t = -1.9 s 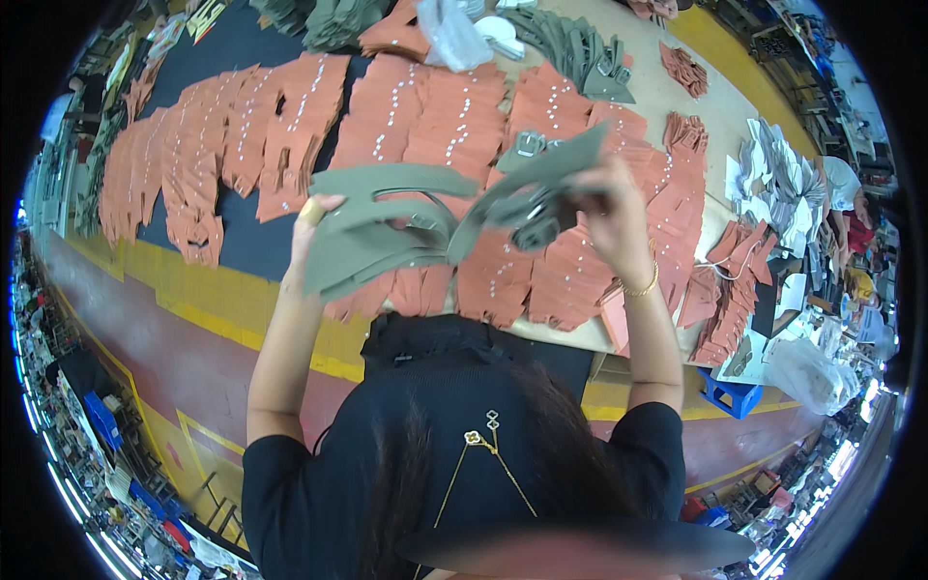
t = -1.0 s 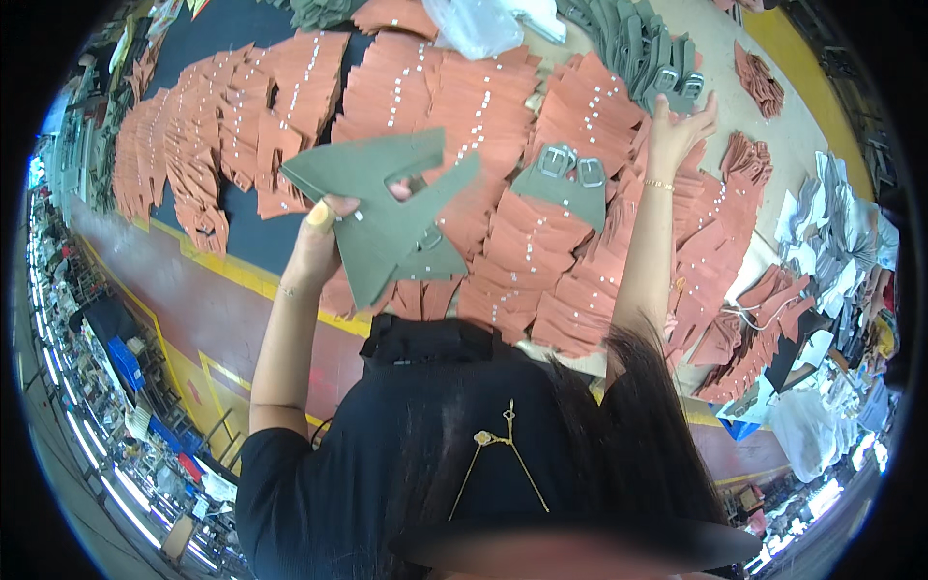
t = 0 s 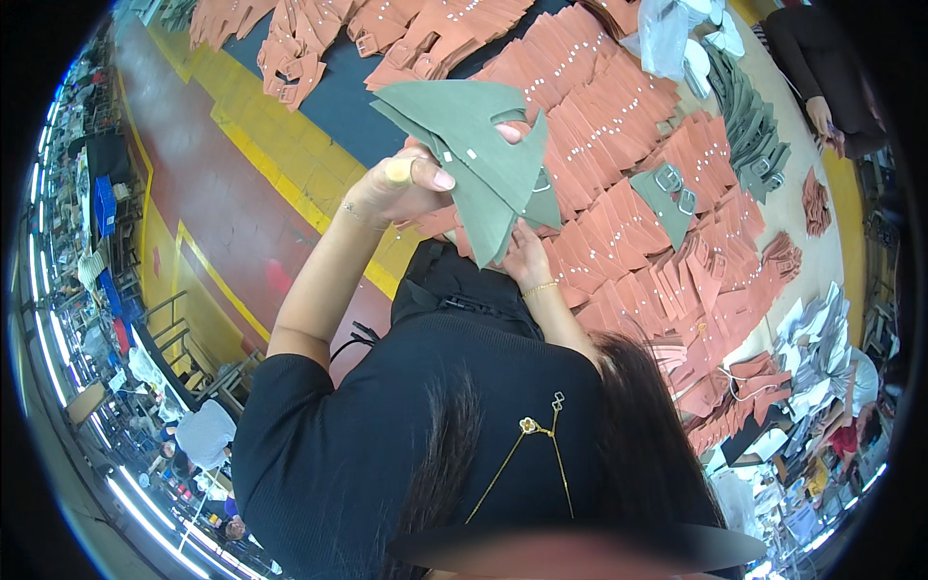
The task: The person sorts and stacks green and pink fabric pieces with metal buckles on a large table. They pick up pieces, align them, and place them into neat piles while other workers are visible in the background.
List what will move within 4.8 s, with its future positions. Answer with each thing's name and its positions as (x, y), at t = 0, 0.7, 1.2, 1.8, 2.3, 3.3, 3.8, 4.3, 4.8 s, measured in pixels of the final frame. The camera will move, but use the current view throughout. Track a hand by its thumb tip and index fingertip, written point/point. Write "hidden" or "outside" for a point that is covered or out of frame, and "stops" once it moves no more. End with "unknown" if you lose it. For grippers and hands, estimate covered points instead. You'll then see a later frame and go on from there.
bunch of green cut-out fabric pieces: (478, 152) (510, 157) (521, 241) (587, 159) (618, 156) (559, 184) (549, 178) (554, 155) (576, 235)
green fabric piece with two buckles: (539, 203) (589, 217) (552, 287) (721, 278) (757, 183) (767, 186) stops
green fabric piece with two buckles: (667, 197) (667, 197) (667, 197) (667, 197) (667, 197) (664, 192) (677, 201) (676, 204) (618, 261)
left hand: (444, 176)/(507, 129) (503, 137)/(543, 156) (563, 190)/(577, 205) (590, 121)/(606, 166) (626, 141)/(614, 177) (566, 171)/(572, 158) (550, 161)/(563, 164) (551, 129)/(568, 154) (608, 189)/(604, 222)
right hand: (519, 219)/(514, 219) (608, 223)/(607, 208) (582, 281)/(583, 273) (740, 291)/(752, 286) (760, 191)/(770, 209) (663, 207)/(648, 202) (674, 205)/(667, 200) (677, 209)/(715, 221) (625, 256)/(620, 245)

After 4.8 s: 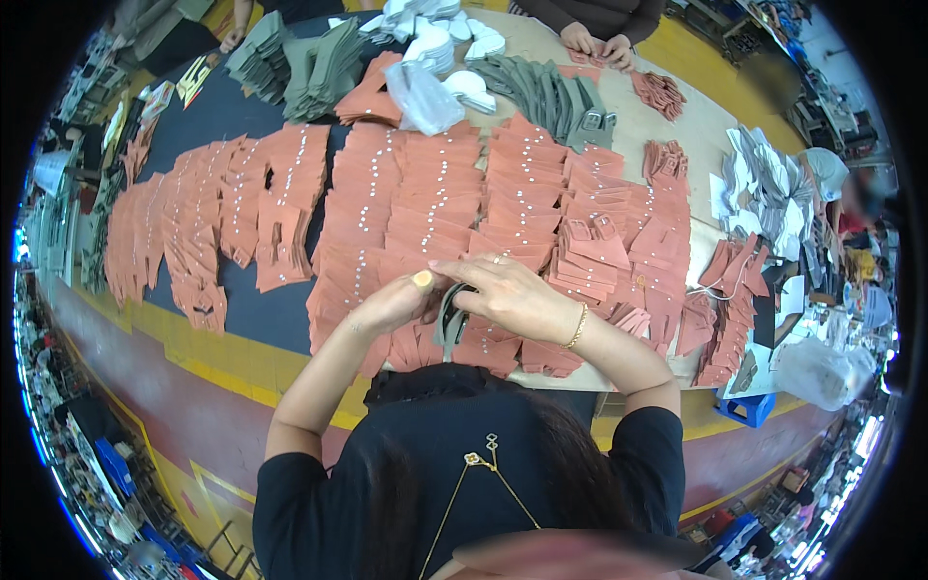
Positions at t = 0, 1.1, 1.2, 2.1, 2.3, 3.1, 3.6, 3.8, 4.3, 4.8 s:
green fabric piece with two buckles: (457, 316) (607, 121) (607, 122) (598, 104) (602, 101) hidden hidden hidden hidden hidden
thick stack of green fabric pieces: (261, 58) (261, 58) (261, 58) (261, 58) (261, 58) (261, 58) (261, 58) (261, 58) (261, 58) (282, 56)
left hand: (437, 263)/(461, 285) (416, 202)/(441, 212) (416, 203)/(440, 212) (380, 256)/(401, 258) (356, 301)/(376, 299) (259, 411)/(272, 402) (185, 377)/(196, 369) (182, 327)/(194, 323) (222, 132)/(234, 137) (285, 69)/(298, 79)
right hand: (474, 303)/(464, 299) (607, 134)/(621, 115) (609, 135)/(620, 113) (583, 111)/(611, 101) (575, 113)/(600, 97) (380, 295)/(381, 270) (237, 288)/(240, 275) (232, 204)/(242, 193) (269, 60)/(309, 70) (273, 56)/(312, 57)

